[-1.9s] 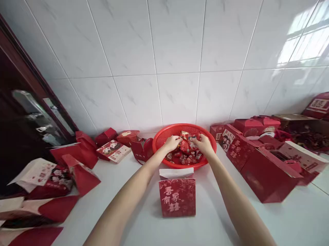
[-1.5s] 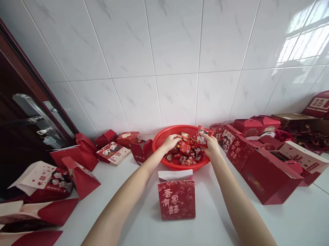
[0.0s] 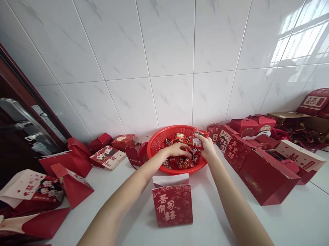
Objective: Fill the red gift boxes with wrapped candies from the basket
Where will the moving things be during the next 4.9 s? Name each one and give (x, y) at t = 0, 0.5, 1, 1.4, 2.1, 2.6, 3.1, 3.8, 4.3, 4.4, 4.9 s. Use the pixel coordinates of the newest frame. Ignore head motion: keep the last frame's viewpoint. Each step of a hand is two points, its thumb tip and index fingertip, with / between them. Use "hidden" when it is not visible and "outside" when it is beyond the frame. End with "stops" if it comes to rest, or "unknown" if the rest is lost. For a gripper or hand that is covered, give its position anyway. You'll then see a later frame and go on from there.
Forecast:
red floral gift box with gold characters: (173, 204) (173, 204) (173, 204) (173, 204) (173, 204) (173, 204) (173, 204) (175, 204) (177, 200) (177, 202) (170, 189)
bunch of red wrapped candies with cartoon packet: (199, 138) (199, 138) (198, 138) (198, 137) (198, 137) (192, 136) (190, 138) (193, 156) stops
left hand: (190, 156)/(192, 153) (180, 161)/(183, 156) (190, 169)/(197, 166) (184, 164)/(187, 163) (186, 146)/(184, 146) (184, 132)/(181, 132) (173, 146)/(172, 143) (171, 188)/(177, 186) (174, 179)/(182, 169) (173, 178)/(182, 169) (163, 170)/(175, 174)
right hand: (194, 134)/(197, 133) (193, 134)/(197, 134) (193, 134)/(196, 133) (193, 134)/(195, 133) (193, 134)/(196, 134) (184, 136)/(184, 133) (179, 141)/(180, 137) (185, 171)/(180, 156) stops

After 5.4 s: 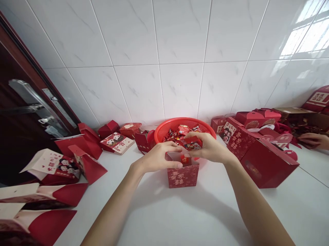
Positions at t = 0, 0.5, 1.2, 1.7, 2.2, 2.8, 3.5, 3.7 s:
red floral gift box with gold characters: (183, 173) (183, 173) (184, 175) (185, 173) (184, 172) (184, 168) (188, 168) (187, 160)
bunch of red wrapped candies with cartoon packet: (191, 146) (184, 149) (183, 162) hidden hidden hidden hidden hidden
left hand: (183, 165)/(187, 153) (184, 166)/(186, 152) (183, 170)/(187, 152) (183, 169)/(189, 151) (179, 164)/(183, 148) (176, 148)/(180, 144) (177, 154)/(182, 145) (179, 146)/(181, 142)
right hand: (185, 153)/(182, 143) (181, 150)/(180, 150) (186, 159)/(181, 158) (187, 156)/(184, 159) (193, 153)/(189, 146) (191, 152)/(195, 152) (191, 145)/(194, 149) (193, 142)/(196, 146)

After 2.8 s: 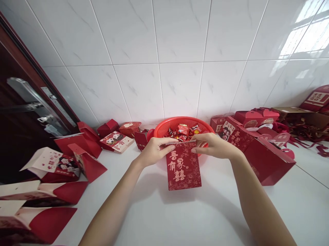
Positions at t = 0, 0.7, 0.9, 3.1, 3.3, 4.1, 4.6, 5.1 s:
red floral gift box with gold characters: (184, 166) (187, 166) (187, 159) hidden hidden hidden hidden hidden
small red gift box with rope handle: (144, 139) (144, 139) (144, 139) (144, 139) (144, 139) (144, 139) (146, 141) (147, 154)
left hand: (176, 146)/(180, 142) (176, 153)/(181, 143) (178, 145)/(180, 141) (179, 150)/(182, 152) (179, 150)/(181, 153) (112, 146)/(113, 143) (144, 131)/(141, 133) unknown
right hand: (190, 150)/(194, 151) (190, 144)/(193, 148) (193, 141)/(195, 145) unknown

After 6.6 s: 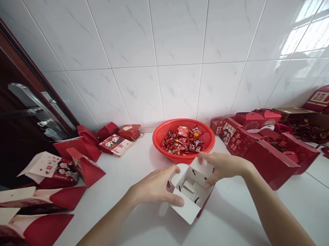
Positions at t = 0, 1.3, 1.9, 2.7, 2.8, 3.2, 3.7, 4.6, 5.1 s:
small red gift box with rope handle: (192, 191) (193, 183) stops
right hand: (206, 189)/(200, 167) (191, 133)/(195, 136) (190, 133)/(194, 137) (192, 128)/(199, 129) (192, 128)/(198, 128) (192, 127)/(194, 130) (191, 132)/(193, 130) stops

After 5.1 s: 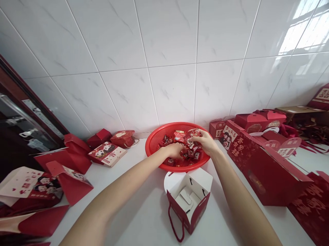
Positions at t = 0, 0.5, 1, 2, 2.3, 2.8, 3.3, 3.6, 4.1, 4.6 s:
small red gift box with rope handle: (189, 201) (189, 201) (189, 201) (189, 201) (189, 201) (190, 202) (189, 211) (188, 217) (181, 210) (180, 212)
bunch of red wrapped candies with emblem packet: (193, 137) (193, 137) (193, 136) (192, 135) (195, 136) (202, 156) (190, 174) (190, 181) (182, 174) (176, 200)
left hand: (182, 161)/(185, 158) (184, 140)/(177, 144) (186, 135)/(184, 136) (175, 140)/(172, 142) (183, 161)/(179, 156) (184, 209)/(182, 186) unknown
right hand: (189, 139)/(190, 135) (189, 138)/(192, 134) (188, 138)/(191, 133) (184, 139)/(186, 133) (186, 144)/(185, 132) (196, 168)/(188, 155) (187, 186)/(178, 179) (186, 197)/(177, 186) (171, 187)/(174, 178) (178, 210)/(170, 203)

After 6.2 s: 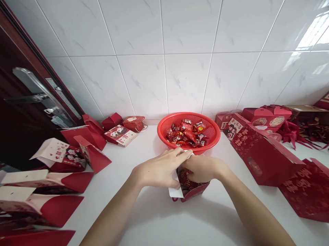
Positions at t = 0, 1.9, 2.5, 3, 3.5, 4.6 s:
small red gift box with rope handle: (190, 183) (189, 181) (191, 184) (192, 183) (194, 186) (198, 178)
left hand: (178, 186)/(192, 153) (178, 170)/(188, 159) (183, 176)/(183, 168) (192, 174)/(181, 175) (194, 186)/(190, 175) (200, 158)/(200, 134)

